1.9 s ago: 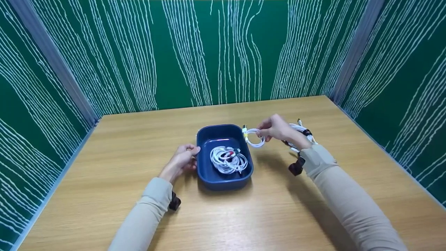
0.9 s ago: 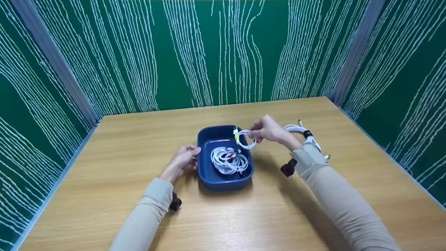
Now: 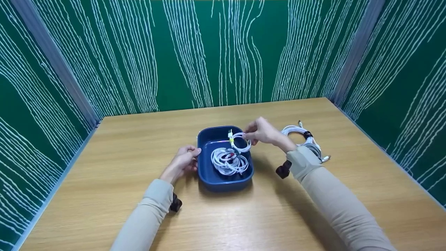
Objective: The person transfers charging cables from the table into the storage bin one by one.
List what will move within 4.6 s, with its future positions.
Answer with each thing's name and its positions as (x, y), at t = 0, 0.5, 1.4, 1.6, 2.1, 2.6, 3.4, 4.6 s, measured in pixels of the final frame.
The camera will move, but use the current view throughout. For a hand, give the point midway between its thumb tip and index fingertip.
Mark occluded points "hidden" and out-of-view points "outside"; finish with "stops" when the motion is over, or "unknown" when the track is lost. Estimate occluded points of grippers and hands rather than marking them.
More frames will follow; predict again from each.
small white coiled cable with yellow tie: (240, 142) (238, 144) (235, 151) stops
grey coiled cable with black straps: (311, 153) (311, 153) (311, 153) (311, 153) (311, 153) (311, 153) (308, 156) (291, 149)
right hand: (251, 135) (249, 137) (256, 133) (267, 132) (300, 133) (315, 142) (318, 147) (305, 143)

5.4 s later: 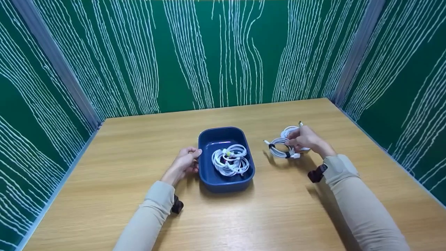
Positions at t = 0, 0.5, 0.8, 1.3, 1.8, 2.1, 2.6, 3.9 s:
grey coiled cable with black straps: (282, 148) (276, 146) (274, 145) (267, 143) (262, 141) (258, 141) (254, 141) (243, 144)
right hand: (296, 141) (290, 139) (288, 138) (282, 136) (275, 134) (272, 134) (267, 134) (256, 136)

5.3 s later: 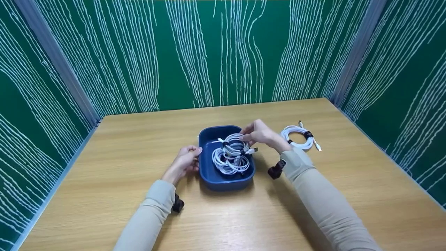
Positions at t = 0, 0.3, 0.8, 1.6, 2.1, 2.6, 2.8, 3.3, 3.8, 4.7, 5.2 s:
grey coiled cable with black straps: (235, 144) (233, 145) (226, 151) stops
right hand: (249, 137) (245, 137) (250, 129) (302, 126) (310, 135) (313, 137) (313, 138) (313, 138) (316, 141) (316, 141) (312, 140)

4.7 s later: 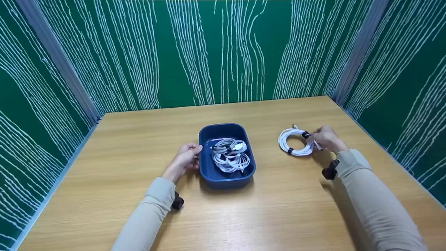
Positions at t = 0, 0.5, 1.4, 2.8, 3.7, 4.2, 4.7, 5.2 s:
large white coiled cable with black straps: (295, 142) (292, 142) (282, 138) (274, 137) (267, 137) (267, 137) (269, 134) (265, 134)
right hand: (317, 139) (313, 138) (302, 133) (294, 131) (286, 129) (286, 129) (289, 126) (285, 127)

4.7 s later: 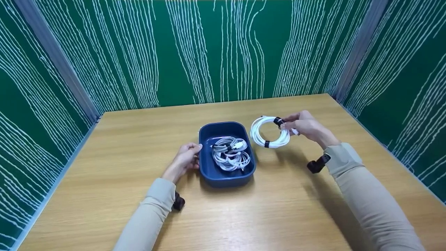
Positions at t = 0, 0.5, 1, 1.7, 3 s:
large white coiled cable with black straps: (270, 132) (266, 132) (261, 133) (260, 132) (236, 138)
right hand: (290, 124) (286, 124) (281, 125) (280, 123) (255, 127)

